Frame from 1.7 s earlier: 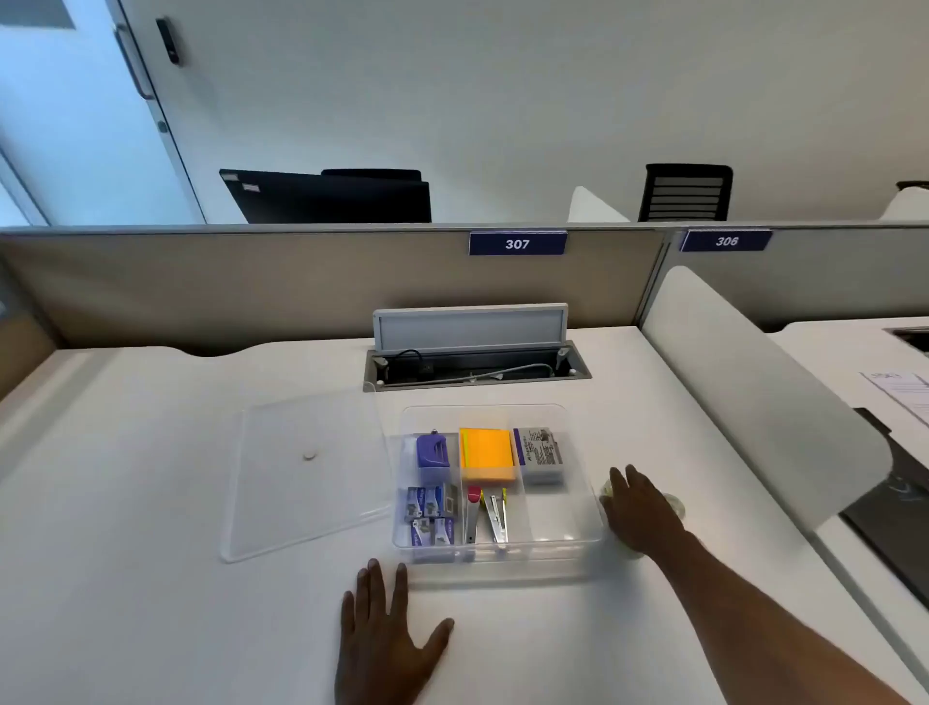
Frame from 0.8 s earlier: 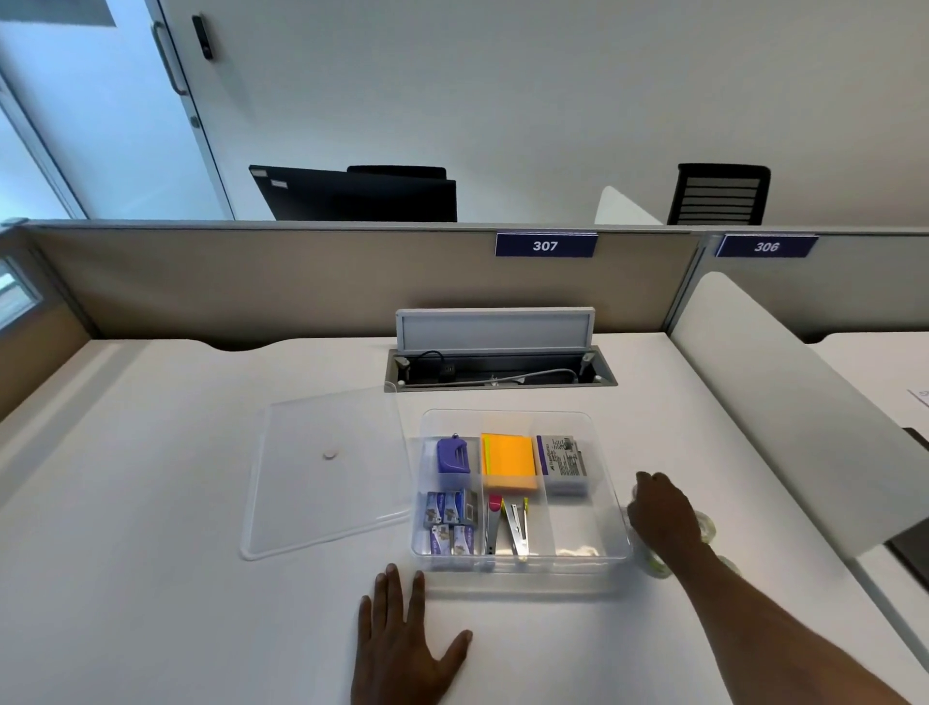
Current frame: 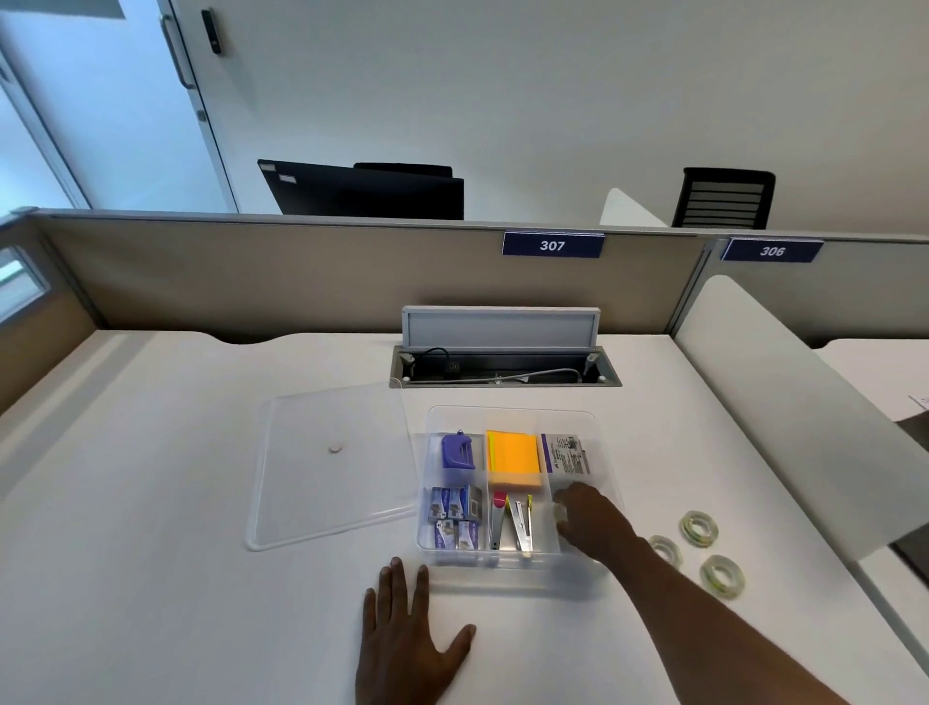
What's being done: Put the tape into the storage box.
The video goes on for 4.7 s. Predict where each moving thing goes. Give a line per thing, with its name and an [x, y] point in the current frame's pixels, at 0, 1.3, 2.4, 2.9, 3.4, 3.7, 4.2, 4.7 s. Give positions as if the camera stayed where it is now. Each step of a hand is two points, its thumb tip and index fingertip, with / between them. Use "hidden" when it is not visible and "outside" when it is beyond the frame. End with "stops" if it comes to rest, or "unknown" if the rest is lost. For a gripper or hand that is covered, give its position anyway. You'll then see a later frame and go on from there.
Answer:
clear tape roll: [662, 552] [661, 534] [571, 540] stops
clear tape roll: [698, 528] [698, 528] [698, 528] [673, 507] [649, 486] [634, 474] [577, 500] hidden
right hand: [553, 522]/[552, 497] [668, 540]/[652, 558] [609, 488]/[595, 474] [678, 528]/[693, 513] [676, 527]/[672, 517] [637, 488]/[634, 468] [582, 517]/[569, 491] [589, 503]/[576, 483]

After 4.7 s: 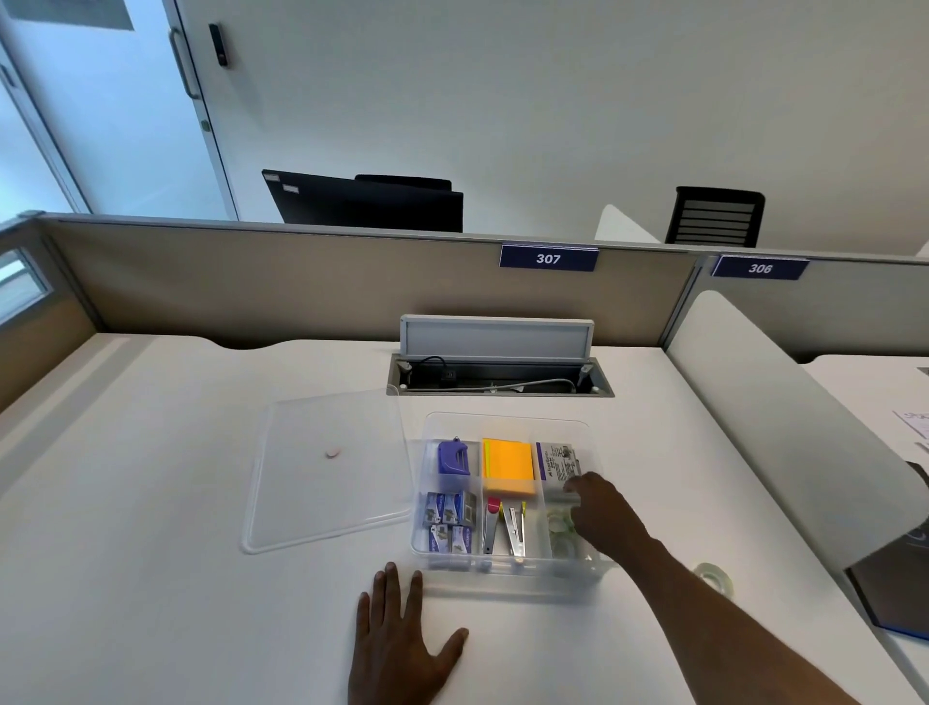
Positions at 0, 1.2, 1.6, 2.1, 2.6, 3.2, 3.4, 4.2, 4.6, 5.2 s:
clear tape roll: [711, 581] [601, 496] [574, 532] [575, 529] [559, 524] [555, 512] stops
left hand: [467, 642]/[421, 601] [463, 620]/[423, 607] [464, 622]/[423, 607] [463, 626]/[422, 606] [465, 635]/[422, 598] [464, 638]/[419, 596] [464, 634]/[419, 590] [461, 632]/[419, 587] [461, 627]/[419, 577] [461, 628]/[418, 580]
right hand: [582, 509]/[569, 490] [597, 505]/[595, 478] [572, 544]/[564, 519] [590, 500]/[582, 491] [574, 524]/[559, 512] [566, 514]/[556, 502] [575, 510]/[572, 509] [565, 504]/[558, 489] [559, 500]/[548, 492] [565, 504]/[567, 498]

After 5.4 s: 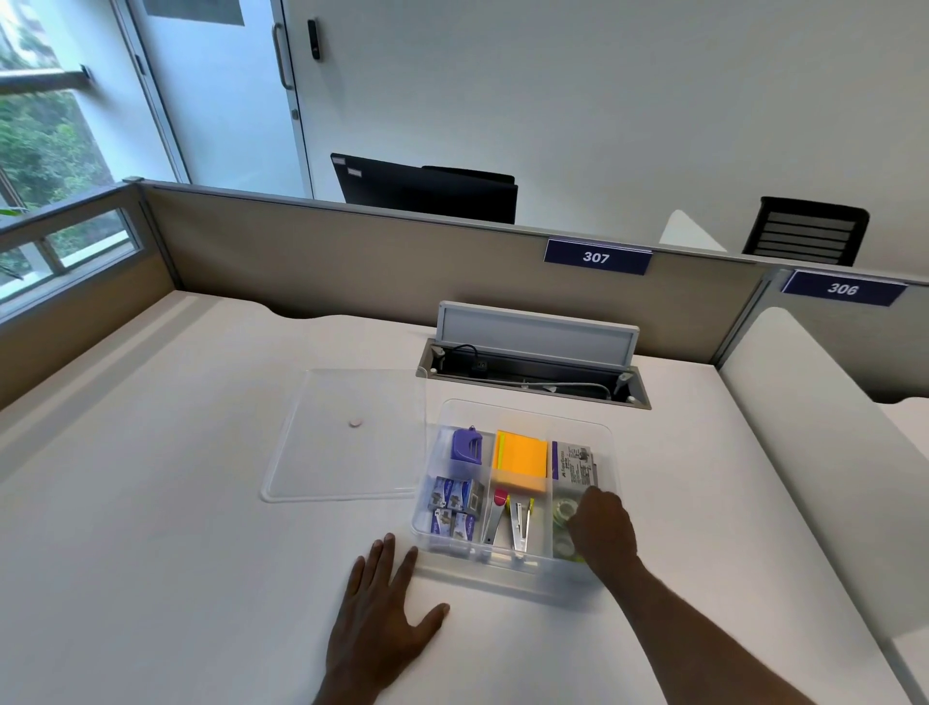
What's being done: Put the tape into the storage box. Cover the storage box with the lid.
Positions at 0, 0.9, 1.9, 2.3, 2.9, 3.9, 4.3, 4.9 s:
clear plastic lid: [351, 435] [351, 435] [351, 435] [351, 435] [351, 435] [344, 425] [323, 378] [447, 320]
left hand: [446, 606]/[414, 550] [446, 605]/[413, 544] [446, 607]/[414, 554] [445, 603]/[413, 544] [392, 553]/[387, 538] [298, 436]/[273, 436] [280, 380]/[272, 381] [380, 338]/[391, 333]
right hand: [585, 513]/[585, 507] [558, 545]/[563, 528] [580, 535]/[585, 526] [582, 530]/[583, 523] [511, 447]/[510, 456] [384, 440]/[405, 433] [378, 395]/[391, 406] [564, 350]/[517, 371]

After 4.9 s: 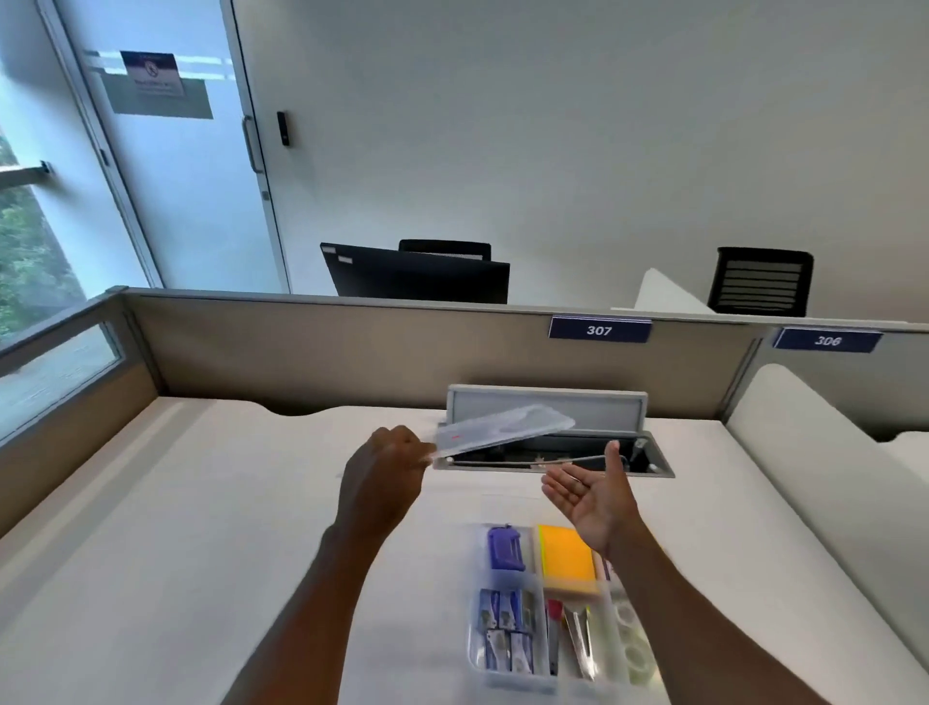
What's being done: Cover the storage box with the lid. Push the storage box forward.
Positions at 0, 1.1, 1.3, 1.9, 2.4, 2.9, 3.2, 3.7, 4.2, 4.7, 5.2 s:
clear plastic lid: [491, 432] [583, 584] [579, 589] [578, 592] stops
left hand: [421, 458]/[433, 452] [483, 601]/[474, 588] [473, 604]/[471, 582] [473, 615]/[469, 604] [468, 611]/[476, 618] [476, 549]/[480, 562] [471, 558]/[475, 551] [476, 556]/[466, 520] [491, 543]/[476, 518] [481, 516]/[472, 500] [478, 512]/[475, 500]
right hand: [605, 444]/[555, 466] [693, 584]/[685, 572] [694, 596]/[688, 587] [695, 608]/[684, 599] [690, 613]/[689, 588] [694, 596]/[683, 607] [686, 587]/[682, 607] [664, 595]/[668, 544] [646, 579]/[660, 530] [669, 543]/[672, 555] [658, 547]/[651, 568]

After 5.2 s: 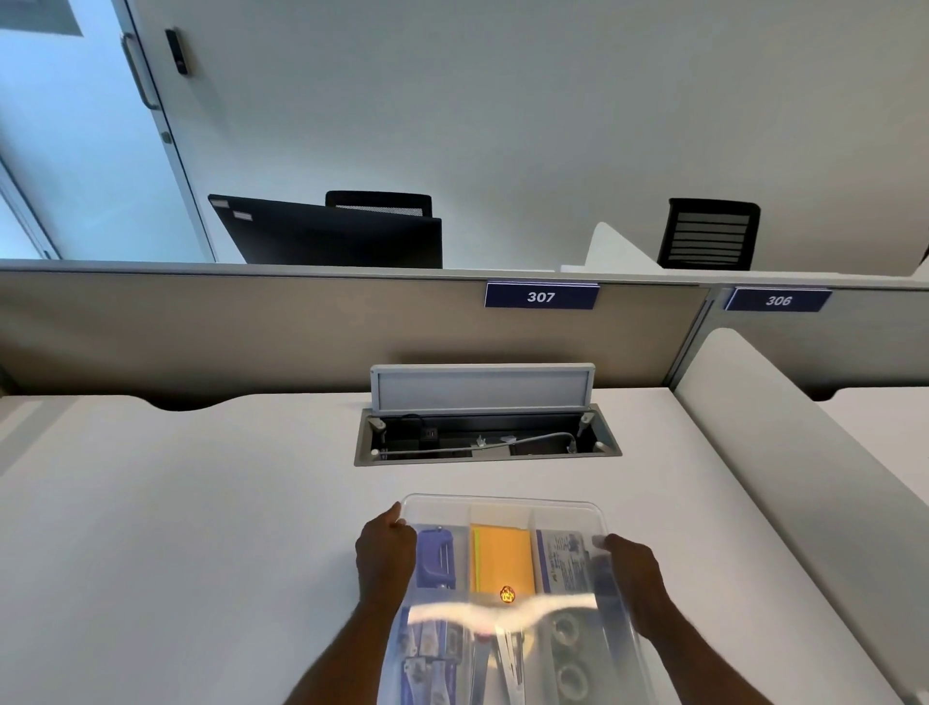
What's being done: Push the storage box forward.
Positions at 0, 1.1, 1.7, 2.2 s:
left hand: [398, 522]/[396, 505] [398, 519]/[405, 527] [380, 605]/[382, 669] [379, 620]/[368, 620]
right hand: [600, 544]/[592, 567] [597, 515]/[593, 502] [621, 597]/[625, 633] [612, 606]/[637, 595]

